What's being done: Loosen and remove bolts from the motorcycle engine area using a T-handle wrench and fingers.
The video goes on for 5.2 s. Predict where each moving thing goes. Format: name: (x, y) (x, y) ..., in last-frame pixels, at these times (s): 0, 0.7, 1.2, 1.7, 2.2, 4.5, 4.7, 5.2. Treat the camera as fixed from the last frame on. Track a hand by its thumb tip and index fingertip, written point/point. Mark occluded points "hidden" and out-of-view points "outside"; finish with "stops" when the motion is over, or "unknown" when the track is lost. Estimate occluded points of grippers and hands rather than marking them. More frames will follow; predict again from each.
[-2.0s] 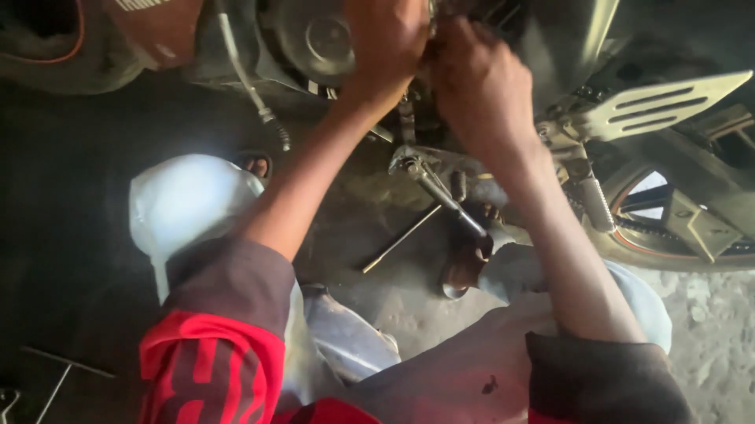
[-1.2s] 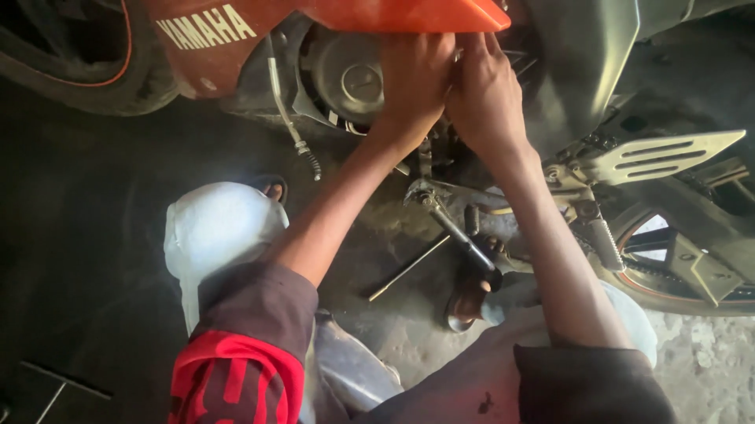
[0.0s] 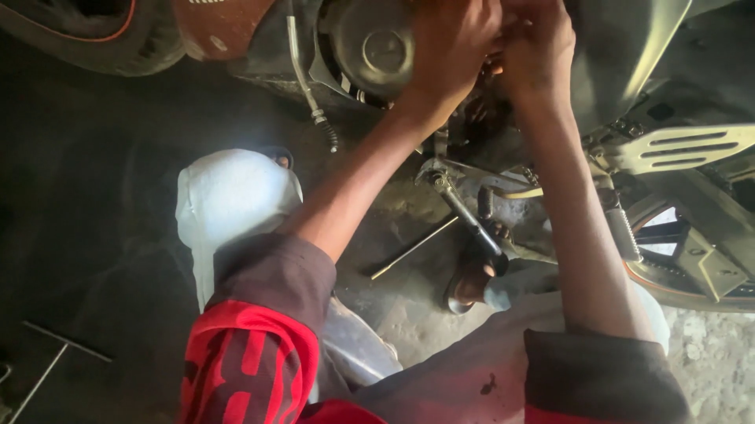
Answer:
steel T-handle socket wrench: (420, 244) (420, 244) (420, 244) (420, 244) (420, 244) (410, 257) (382, 273) (385, 256)
left hand: (475, 15)/(480, 6) (489, 4)/outside (486, 14)/(489, 1) (484, 17)/(490, 9) outside unknown
right hand: (518, 22)/(509, 8) (518, 20)/outside (526, 21)/outside (526, 24)/(513, 5) (519, 17)/outside (398, 254)/(397, 266) (384, 265)/(378, 272) (394, 278)/(398, 288)

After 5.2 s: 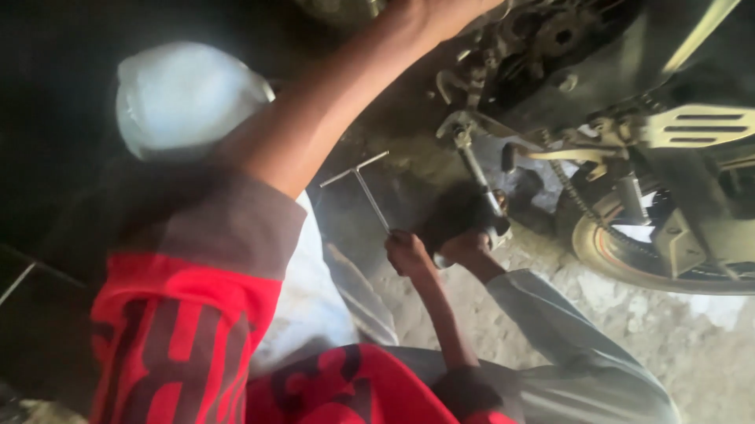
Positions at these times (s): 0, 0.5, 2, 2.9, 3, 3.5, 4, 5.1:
steel T-handle socket wrench: (383, 223) hidden (576, 155) (596, 148) (588, 144) (587, 128) (590, 115) (613, 105)
right hand: (390, 246)/(391, 257) (512, 257)/(494, 262) (577, 65)/(570, 64) (580, 33)/(581, 53) (582, 26)/(581, 48) (578, 29)/(591, 3) (527, 255)/(496, 172) (542, 204)/(574, 182)

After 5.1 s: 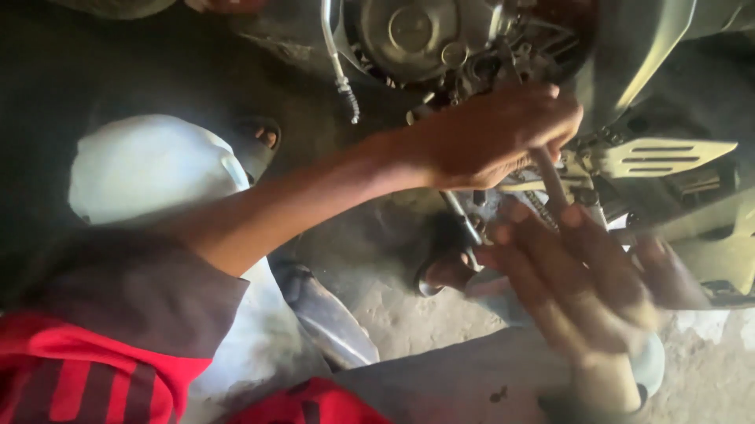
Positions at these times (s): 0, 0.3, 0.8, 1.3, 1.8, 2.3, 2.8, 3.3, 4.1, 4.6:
steel T-handle socket wrench: (549, 174) (531, 196) (505, 192) (508, 157) (510, 158) (514, 151) (494, 154) (484, 167) (498, 190) (510, 169)
left hand: (543, 157)/(560, 147) (531, 183)/(554, 155) (500, 176)/(494, 167) (505, 136)/(538, 116) (502, 148)/(533, 126) (517, 132)/(531, 117) (524, 161)/(501, 141) (543, 149)/(513, 143) (543, 148)/(511, 148) (549, 135)/(514, 136)
right hand: (495, 263)/(518, 246) (481, 256)/(515, 264) (439, 322)/(424, 306) (493, 160)/(538, 197) (491, 230)/(470, 214) (510, 259)/(480, 242) (488, 188)/(528, 148) outside (535, 306)/(594, 296) (383, 390)/(397, 366)

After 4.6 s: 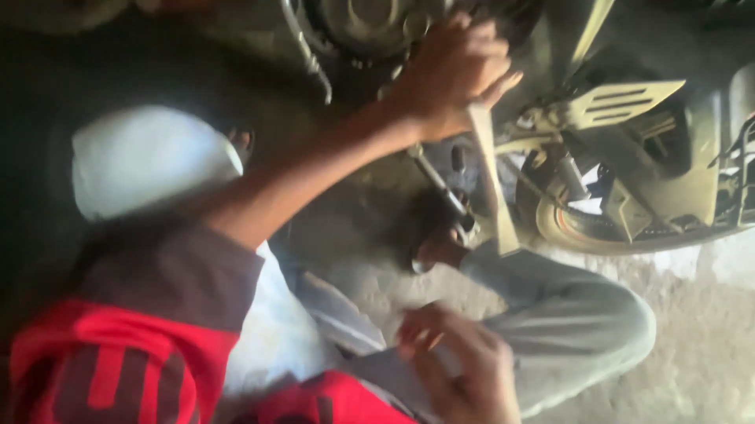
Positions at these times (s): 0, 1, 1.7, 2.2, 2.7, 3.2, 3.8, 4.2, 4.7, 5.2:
steel T-handle socket wrench: (481, 132) (482, 129) (474, 130) (460, 123) (471, 129) (486, 102) (495, 118) (486, 136) (463, 136) (473, 138)
left hand: (509, 95)/(480, 101) (517, 70)/(484, 77) (508, 89)/(488, 102) (502, 80)/(471, 96) (499, 98)/(475, 104) (517, 68)/(493, 81) (522, 78)/(505, 88) (525, 101)/(508, 108) (506, 93)/(489, 98) (510, 86)/(491, 95)
right hand: (406, 342)/(415, 318) (405, 335)/(412, 339) (494, 289)/(489, 271) (495, 225)/(501, 188) (463, 206)/(505, 170) (479, 186)/(480, 170) (430, 190)/(507, 189) (425, 219)/(491, 214) (398, 236)/(464, 204) (414, 232)/(470, 205)

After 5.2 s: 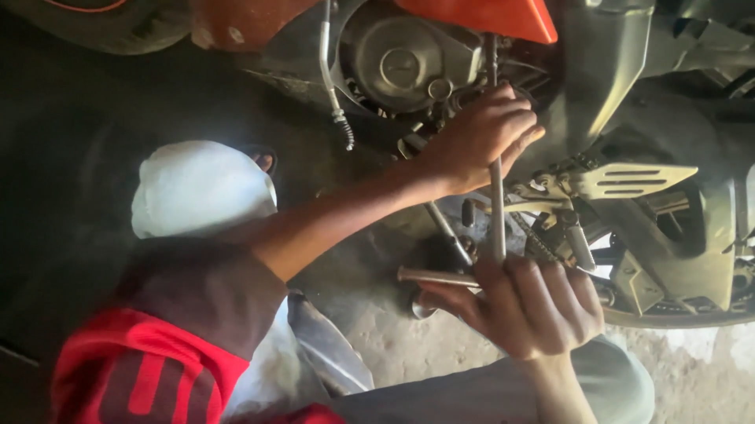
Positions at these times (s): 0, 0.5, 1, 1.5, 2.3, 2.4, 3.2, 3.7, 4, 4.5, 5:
steel T-handle socket wrench: (497, 183) (497, 175) (498, 173) (490, 175) (488, 170) (490, 170) (544, 118) (484, 132) (506, 115) (497, 103) (465, 142)
left hand: (539, 133)/(518, 139) (540, 129)/(518, 136) (538, 128)/(514, 136) (533, 132)/(510, 138) (534, 129)/(505, 138) (533, 122)/(509, 133) (573, 71)/(551, 70) (544, 79)/(524, 93) (559, 68)/(544, 71) (547, 57)/(544, 32) (502, 92)/(516, 46)
right hand: (428, 274)/(489, 253) (427, 271)/(490, 253) (426, 270)/(492, 252) (425, 262)/(481, 249) (423, 264)/(480, 250) (423, 261)/(482, 249) (541, 150)/(539, 141) (447, 228)/(451, 203) (494, 188)/(536, 133) (530, 189)/(511, 135) (412, 190)/(419, 183)

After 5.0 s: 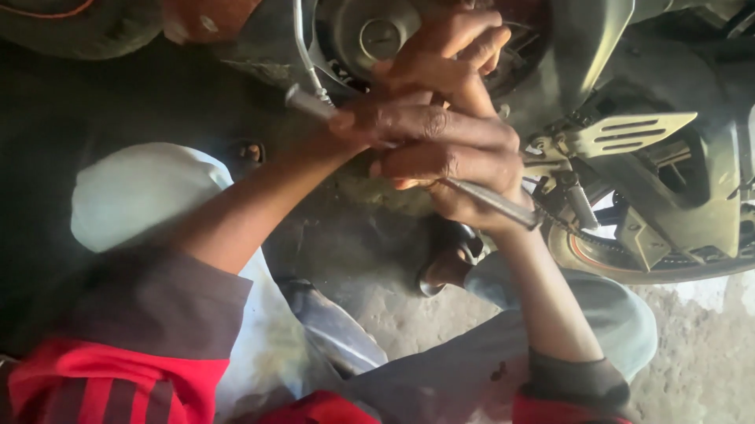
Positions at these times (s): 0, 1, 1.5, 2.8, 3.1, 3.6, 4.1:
steel T-handle socket wrench: (434, 118) (519, 127) (482, 125) (480, 101) (438, 121) (479, 105) (486, 99)
left hand: (470, 65)/(480, 16) (525, 51)/(513, 46) (533, 27)/(530, 32) (515, 65)/(511, 50) (513, 43)/(506, 37) (513, 32)/(495, 49) (519, 35)/(502, 57)
right hand: (380, 170)/(385, 163) (523, 190)/(464, 161) (438, 210)/(423, 153) (533, 253)/(456, 207) (420, 232)/(401, 170) (460, 113)/(465, 101) (498, 156)/(460, 159)

